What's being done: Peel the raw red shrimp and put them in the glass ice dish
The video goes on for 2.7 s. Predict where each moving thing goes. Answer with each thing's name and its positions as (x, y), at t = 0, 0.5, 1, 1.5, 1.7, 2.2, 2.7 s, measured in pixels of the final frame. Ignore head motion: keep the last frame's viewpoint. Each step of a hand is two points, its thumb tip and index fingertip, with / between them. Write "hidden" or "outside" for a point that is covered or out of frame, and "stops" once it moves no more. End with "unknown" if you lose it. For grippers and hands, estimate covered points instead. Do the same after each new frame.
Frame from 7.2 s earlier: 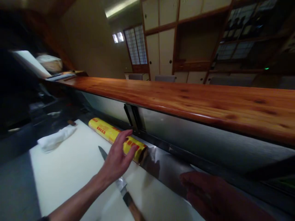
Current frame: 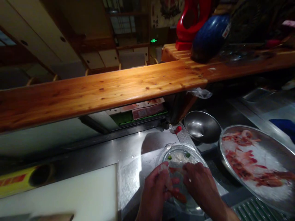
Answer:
raw red shrimp: (171, 185) (168, 179) (184, 176) (179, 164) (181, 166) (188, 173) (195, 174)
left hand: (168, 167)/(167, 164) (175, 177)/(173, 169) (196, 183)/(195, 174) (188, 165)/(185, 162) (183, 161)/(182, 160) (172, 151)/(175, 154) (183, 160)/(191, 166)
right hand: (188, 173)/(183, 172) (188, 170)/(189, 173) (186, 176)/(192, 181) (186, 179)/(183, 171) (187, 177)/(185, 176) (199, 177)/(198, 179) (214, 180)/(211, 181)

